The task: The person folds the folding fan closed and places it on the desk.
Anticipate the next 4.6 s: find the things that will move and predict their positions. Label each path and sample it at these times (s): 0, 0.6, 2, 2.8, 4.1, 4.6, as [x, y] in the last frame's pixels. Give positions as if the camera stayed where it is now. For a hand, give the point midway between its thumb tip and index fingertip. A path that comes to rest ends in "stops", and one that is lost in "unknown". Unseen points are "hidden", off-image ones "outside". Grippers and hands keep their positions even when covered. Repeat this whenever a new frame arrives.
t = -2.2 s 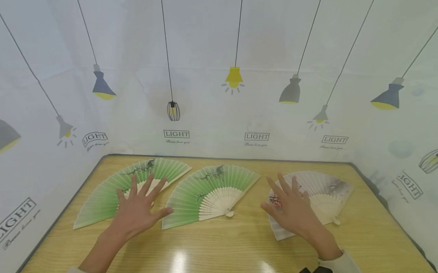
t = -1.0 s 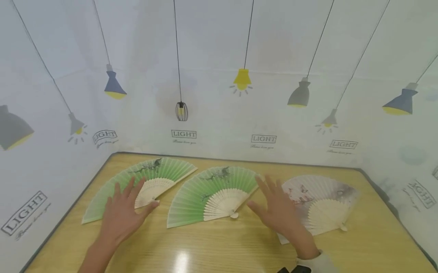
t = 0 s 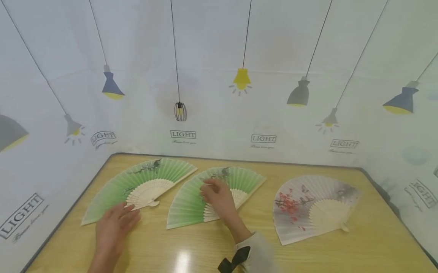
green folding fan: [142, 184] [142, 184] [144, 181] [153, 174] [202, 172] [210, 171]
left hand: [130, 198] [128, 203] [133, 204] [141, 197] [181, 189] [189, 190]
right hand: [204, 181] [182, 186] [171, 181] [181, 179] [227, 185] [235, 188]

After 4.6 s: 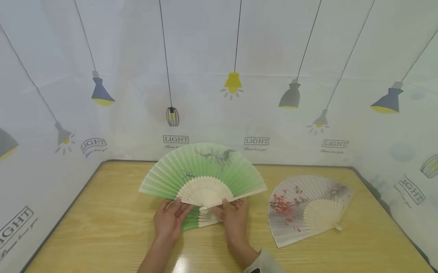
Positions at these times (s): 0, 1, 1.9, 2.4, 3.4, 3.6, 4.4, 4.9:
green folding fan: [203, 175] [202, 178] [203, 180] [202, 181] [202, 182] stops
right hand: [230, 192] [225, 194] [223, 195] [223, 194] [221, 194] [221, 194] [217, 195] [216, 197]

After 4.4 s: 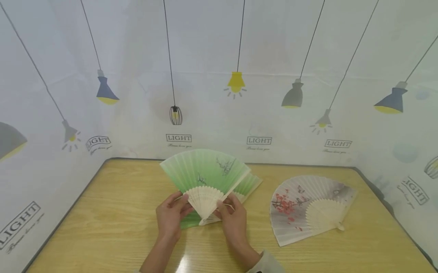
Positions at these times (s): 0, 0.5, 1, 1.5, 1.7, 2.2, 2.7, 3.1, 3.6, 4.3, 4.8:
green folding fan: [205, 184] [205, 184] [205, 186] [204, 187] [204, 188] [205, 189] [205, 191] stops
left hand: [189, 190] [189, 191] [190, 191] [191, 192] [191, 192] [194, 193] [196, 194] [197, 195] [199, 196] stops
right hand: [220, 194] [218, 195] [217, 195] [215, 195] [214, 196] [212, 197] [211, 198] [210, 198] [206, 201] stops

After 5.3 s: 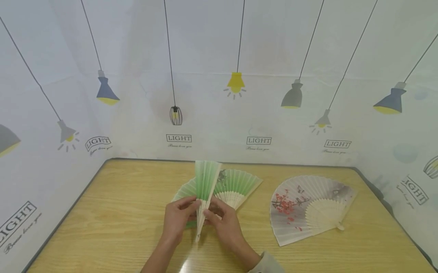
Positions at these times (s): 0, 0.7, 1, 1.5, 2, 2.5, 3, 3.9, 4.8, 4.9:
green folding fan: [205, 195] [204, 197] [203, 197] [202, 198] [204, 198] [204, 198] [202, 199] [182, 198] [144, 205] [143, 206]
left hand: [201, 196] [202, 197] [202, 197] [200, 196] [202, 196] [201, 196] [200, 197] [181, 195] [145, 201] [144, 202]
right hand: [205, 199] [205, 200] [205, 199] [205, 199] [206, 196] [206, 198] [204, 198] [189, 194] [151, 206] [150, 206]

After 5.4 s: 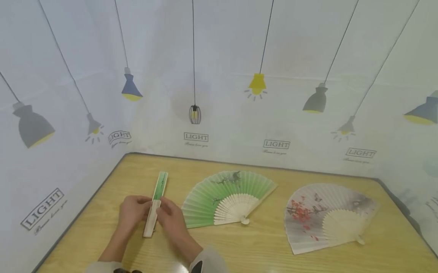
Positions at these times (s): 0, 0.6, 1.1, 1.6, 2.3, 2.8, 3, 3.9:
green folding fan: [156, 202] [151, 199] [148, 197] [147, 198] [150, 198] stops
left hand: [156, 198] [150, 197] [146, 195] [145, 192] [165, 184] [198, 195] [208, 199] [237, 220]
right hand: [163, 199] [160, 193] [157, 193] [157, 195] [196, 187] [248, 191] [262, 196] [256, 198]

